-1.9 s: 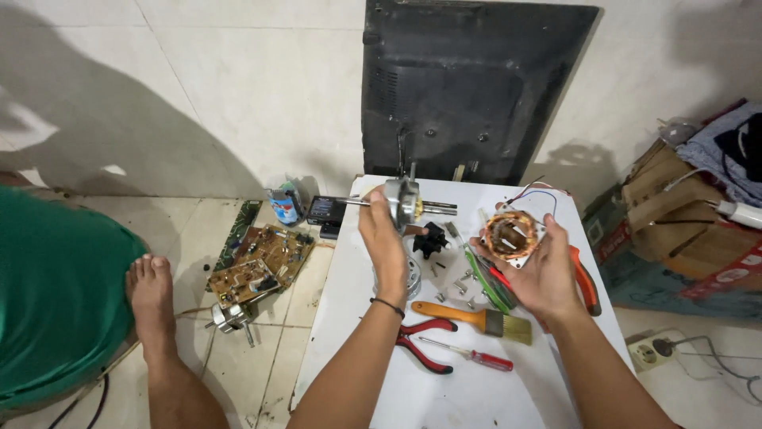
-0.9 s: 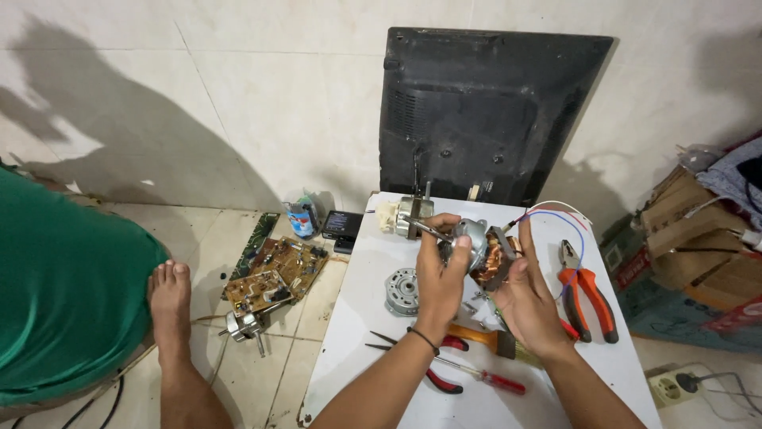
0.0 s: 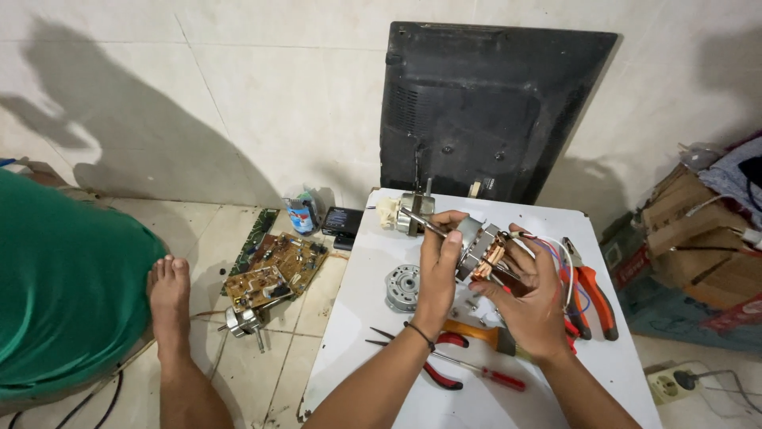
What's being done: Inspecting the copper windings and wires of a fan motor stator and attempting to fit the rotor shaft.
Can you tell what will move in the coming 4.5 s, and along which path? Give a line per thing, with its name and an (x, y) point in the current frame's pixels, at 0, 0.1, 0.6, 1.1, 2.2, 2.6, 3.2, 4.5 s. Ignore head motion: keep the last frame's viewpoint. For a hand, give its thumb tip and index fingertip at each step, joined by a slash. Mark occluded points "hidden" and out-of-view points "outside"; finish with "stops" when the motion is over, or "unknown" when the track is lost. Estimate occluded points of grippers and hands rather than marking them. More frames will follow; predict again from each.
left hand: (455, 235)/(464, 217) (454, 234)/(464, 217) (460, 242)/(467, 216) (456, 228)/(471, 217) (459, 233)/(487, 224) (458, 228)/(484, 217) (447, 226)/(470, 210) (461, 223)/(469, 215)
right hand: (472, 292)/(510, 237) (471, 292)/(508, 240) (483, 283)/(506, 232) (477, 286)/(522, 237) (476, 291)/(493, 245) (472, 279)/(531, 229) (474, 279)/(524, 226) (476, 279)/(520, 227)

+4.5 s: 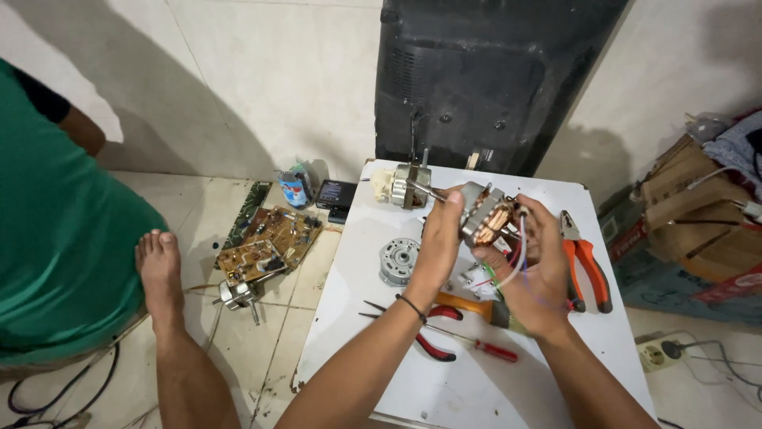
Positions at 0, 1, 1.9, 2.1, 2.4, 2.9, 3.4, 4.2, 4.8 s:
copper-wound motor stator with wires: (491, 218) (489, 215) (521, 217) (545, 209) (558, 222) (546, 228) (518, 231) (489, 234) (495, 231)
rotor shaft with silver end housing: (470, 204) (458, 200) (422, 200) (424, 201) (420, 199) (436, 206) (453, 212) stops
left hand: (458, 194)/(467, 186) (437, 192)/(454, 187) (387, 184)/(415, 178) (386, 182)/(417, 177) (386, 183)/(416, 178) (401, 183)/(429, 182) (420, 192)/(449, 188) (418, 197)/(450, 192) (414, 192)/(447, 190)
right hand: (473, 252)/(520, 197) (478, 251)/(529, 199) (546, 221)/(551, 189) (592, 205)/(555, 190) (602, 198)/(547, 205) (597, 210)/(535, 217) (576, 207)/(509, 208) (525, 221)/(502, 190) (485, 250)/(507, 200)

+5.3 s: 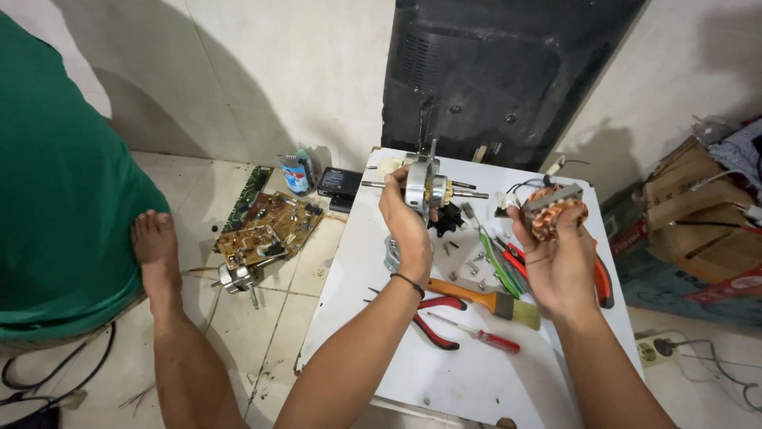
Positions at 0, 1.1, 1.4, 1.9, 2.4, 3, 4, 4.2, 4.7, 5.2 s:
copper-wound motor stator with wires: (554, 210) (527, 208) (529, 161) (523, 114) (514, 125) (494, 120) (509, 119) stops
rotor shaft with silver end housing: (424, 188) (377, 107) (414, 105) (461, 100) (484, 112) (460, 112) (484, 109) stops
left hand: (387, 174)/(415, 168) (335, 96)/(356, 81) (371, 86)/(404, 85) (442, 75)/(456, 79) (468, 98)/(486, 77) (436, 101)/(467, 80) (471, 103)/(488, 75) (466, 103)/(489, 76) (466, 100)/(494, 77) (465, 91)/(496, 75)
right hand: (580, 205)/(555, 200) (581, 196)/(538, 175) (570, 150)/(541, 131) (519, 154)/(534, 75) (502, 180)/(527, 84) (487, 165)/(513, 89) (490, 176)/(530, 78) (485, 177)/(529, 74) (485, 174)/(527, 77) (499, 171)/(522, 77)

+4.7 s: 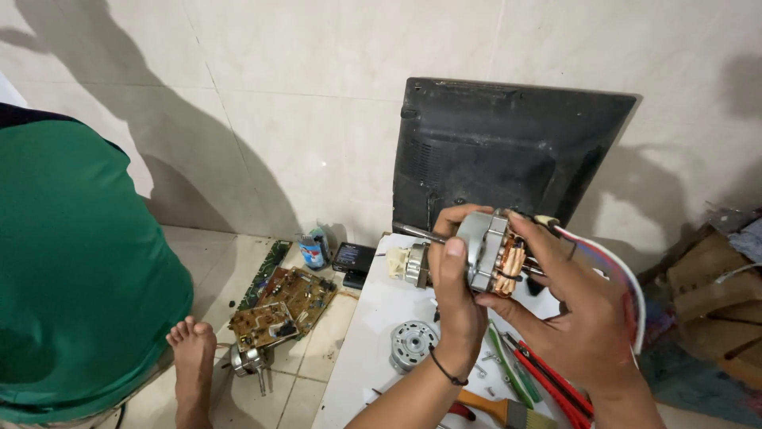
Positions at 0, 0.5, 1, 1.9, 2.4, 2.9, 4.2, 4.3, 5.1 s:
copper-wound motor stator with wires: (499, 256) (501, 256) (506, 255) (515, 254) (519, 255) (520, 253) (514, 268) (514, 267) (534, 272)
rotor shaft with silver end housing: (474, 247) (477, 242) (481, 247) (488, 244) (491, 245) (493, 244) (476, 260) (478, 260) (491, 259)
left hand: (457, 244)/(487, 215) (457, 233)/(489, 213) (456, 236)/(483, 213) (473, 239)/(490, 216) (482, 245)/(497, 216) (485, 244)/(502, 215) (470, 272)/(477, 216) (470, 268)/(477, 215) (483, 265)/(497, 218)
right hand: (484, 305)/(517, 221) (497, 303)/(510, 222) (489, 305)/(505, 244) (499, 309)/(521, 273) (501, 310)/(522, 283) (505, 310)/(521, 284) (506, 305)/(525, 237) (508, 306)/(525, 237) (509, 334)/(535, 230)

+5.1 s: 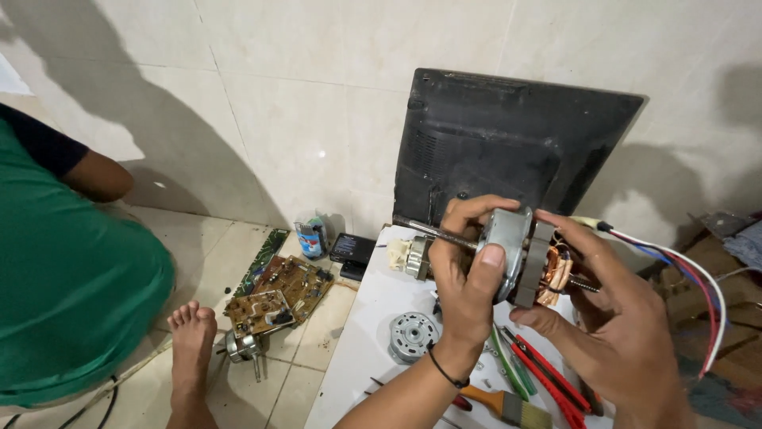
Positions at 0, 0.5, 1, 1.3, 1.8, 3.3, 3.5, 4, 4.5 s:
copper-wound motor stator with wires: (544, 266) (552, 260) (553, 257) (549, 258) (518, 242) (558, 243) (563, 244) (559, 256) (587, 253)
rotor shaft with silver end housing: (506, 251) (511, 256) (515, 253) (514, 249) (485, 226) (520, 233) (522, 235) (527, 236) (541, 240)
left hand: (499, 256)/(513, 209) (511, 265)/(518, 213) (518, 257)/(523, 213) (512, 251)/(525, 210) (456, 201)/(503, 211) (518, 210)/(550, 254) (521, 213)/(552, 261) (526, 223)/(550, 269) (567, 282)/(520, 171)
right hand: (515, 327)/(547, 223) (533, 314)/(553, 225) (537, 311)/(559, 225) (519, 320)/(562, 208) (521, 305)/(555, 217) (538, 294)/(572, 199) (538, 302)/(578, 196) (540, 309)/(577, 204) (556, 308)/(594, 207)

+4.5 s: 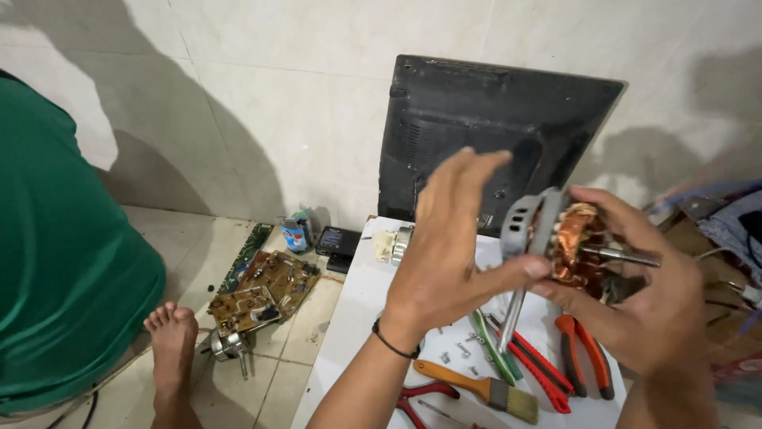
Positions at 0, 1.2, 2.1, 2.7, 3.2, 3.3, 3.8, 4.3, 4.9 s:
copper-wound motor stator with wires: (571, 241) (535, 238) (538, 242) (558, 258) (527, 232) (502, 230) (434, 358) (447, 371) (460, 388)
rotor shaft with silver end housing: (526, 229) (501, 246) (501, 242) (520, 257) (491, 235) (467, 232) (408, 362) (420, 383) (439, 371)
left hand: (552, 270)/(505, 159) (509, 214)/(525, 220) (547, 276)/(518, 192) (577, 297)/(539, 195) (517, 273)/(508, 186) (483, 256)/(481, 193) (431, 393)/(413, 319) (450, 422)/(432, 340) (446, 421)/(446, 348)
right hand: (542, 296)/(578, 195) (554, 274)/(546, 198) (557, 299)/(567, 208) (568, 312)/(570, 215) (538, 284)/(554, 195) (515, 278)/(548, 189) (464, 414)/(469, 356) (437, 410)/(462, 348) (451, 426)/(486, 374)

